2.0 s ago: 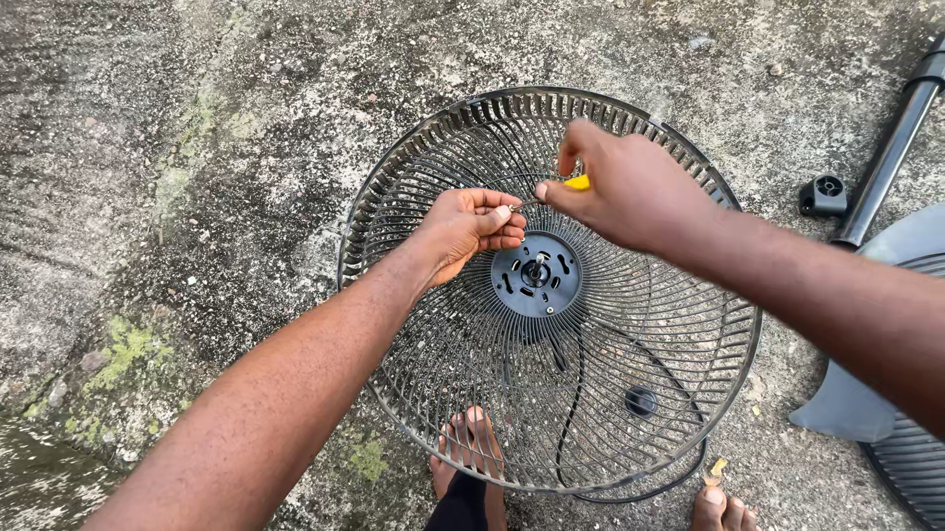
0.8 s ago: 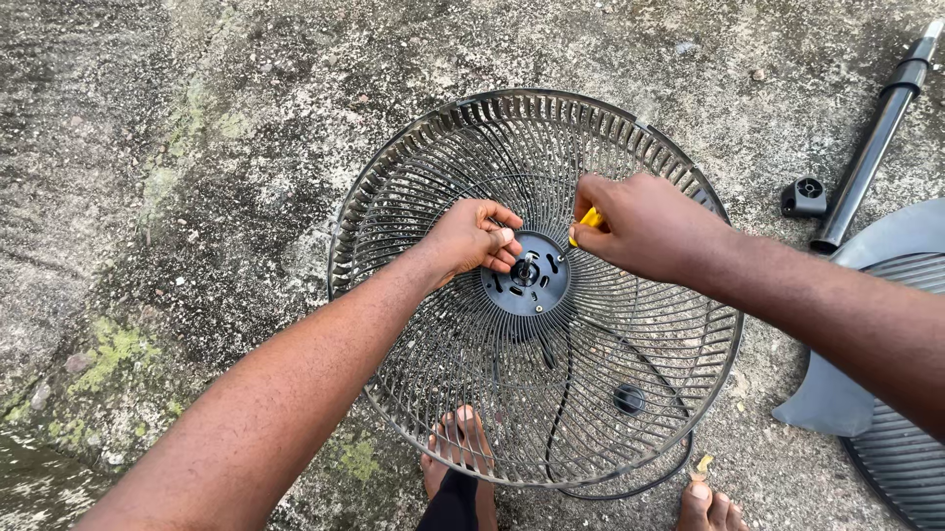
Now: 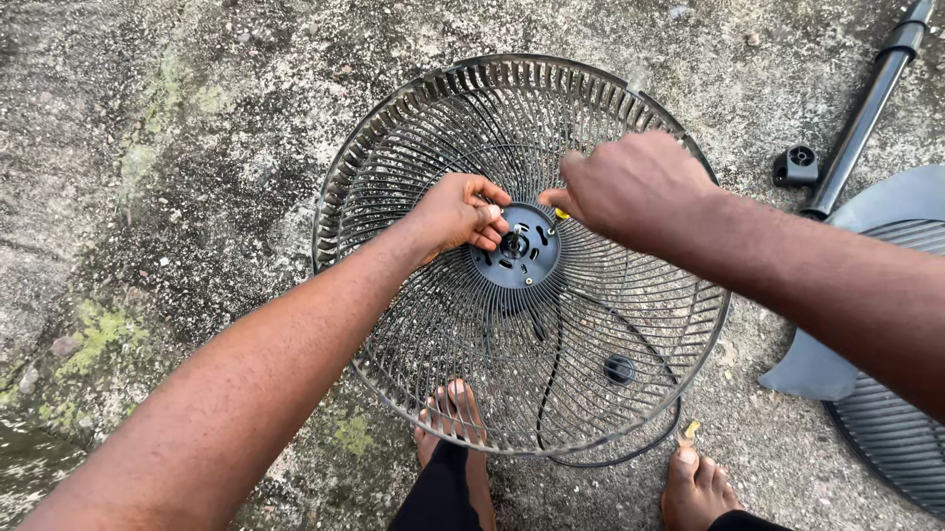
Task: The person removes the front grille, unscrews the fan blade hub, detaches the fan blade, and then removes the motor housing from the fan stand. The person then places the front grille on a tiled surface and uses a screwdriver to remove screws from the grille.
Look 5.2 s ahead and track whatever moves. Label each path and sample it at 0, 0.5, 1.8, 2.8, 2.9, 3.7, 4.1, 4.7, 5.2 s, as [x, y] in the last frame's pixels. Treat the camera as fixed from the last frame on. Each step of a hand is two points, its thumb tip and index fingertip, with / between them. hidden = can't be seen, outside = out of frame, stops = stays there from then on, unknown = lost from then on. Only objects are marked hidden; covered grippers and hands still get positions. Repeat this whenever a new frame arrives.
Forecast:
left hand: [495, 210]/[504, 203] [496, 212]/[506, 205] [494, 216]/[494, 223] [497, 229]/[497, 234] [495, 226]/[498, 232] [492, 233]/[497, 232] [493, 230]/[498, 228] [490, 224]/[499, 221] [487, 219]/[496, 214]
right hand: [550, 211]/[605, 200] [550, 214]/[596, 196] [547, 223]/[606, 200] [553, 207]/[597, 186] [556, 200]/[602, 187] [560, 202]/[614, 185] [546, 203]/[584, 190] [563, 215]/[603, 194] [558, 207]/[604, 195]

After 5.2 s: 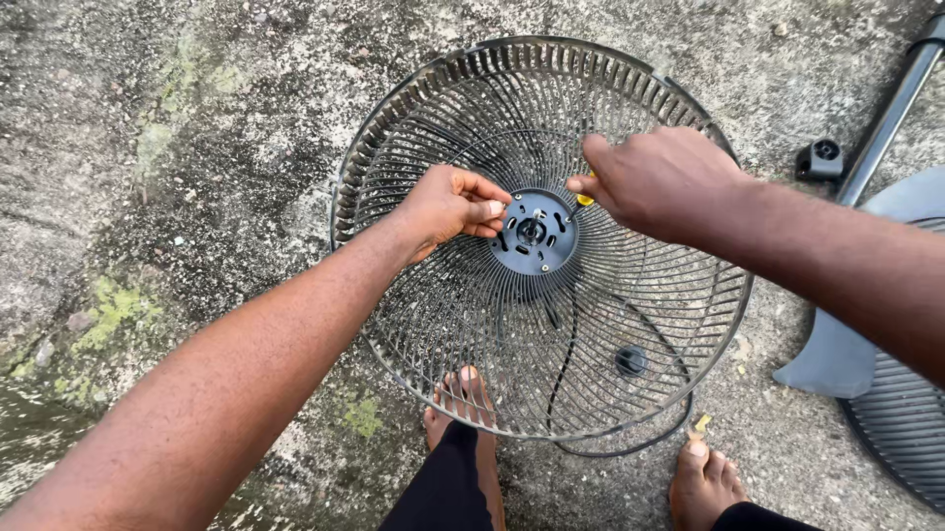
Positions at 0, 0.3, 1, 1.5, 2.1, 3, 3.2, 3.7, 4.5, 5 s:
yellow-handled screwdriver: [586, 193] [574, 136] [551, 150] [548, 156] [525, 209] [507, 212] [508, 206] [502, 215] [491, 210] [497, 224]
small metal screw: hidden [501, 181] [497, 176] [496, 196] [497, 239] hidden hidden hidden hidden hidden
left hand: [497, 205]/[507, 201] [492, 180]/[502, 180] [487, 176]/[500, 173] [489, 201]/[501, 191] [493, 252]/[497, 234] [505, 250]/[503, 233] [507, 250]/[502, 233] [510, 251]/[507, 231] [507, 246]/[496, 227] [500, 241]/[496, 228]
right hand: [571, 193]/[620, 182] [585, 143]/[586, 128] [553, 159]/[556, 135] [546, 168]/[552, 154] [519, 216]/[527, 204] [494, 216]/[514, 211] [489, 218]/[526, 203] [503, 229]/[533, 206] [502, 226]/[523, 202] [508, 229]/[510, 195]

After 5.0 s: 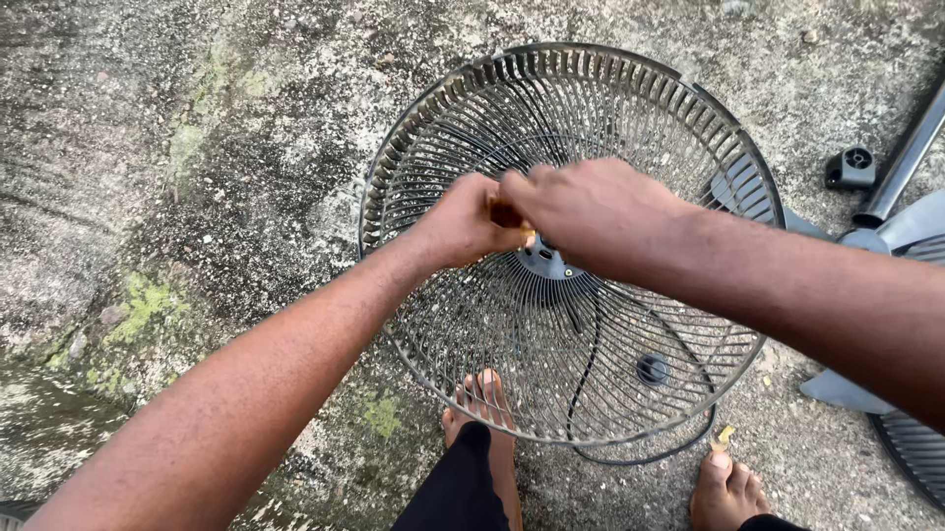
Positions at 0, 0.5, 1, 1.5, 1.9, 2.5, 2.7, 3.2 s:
yellow-handled screwdriver: [527, 227] [525, 216] [526, 227] [526, 217] [520, 224] [512, 233] [510, 236] [578, 182]
left hand: [529, 244]/[524, 231] [532, 247]/[525, 234] [534, 244]/[528, 233] [536, 245]/[529, 231] [513, 228]/[525, 190] [403, 207]/[353, 201] [401, 242]/[397, 248] [392, 260]/[393, 256]
right hand: [538, 233]/[541, 199] [544, 229]/[559, 212] [550, 232]/[539, 205] [542, 237]/[547, 210] [558, 227]/[546, 206] [528, 235]/[547, 246] [517, 228]/[537, 229] [576, 188]/[567, 178]

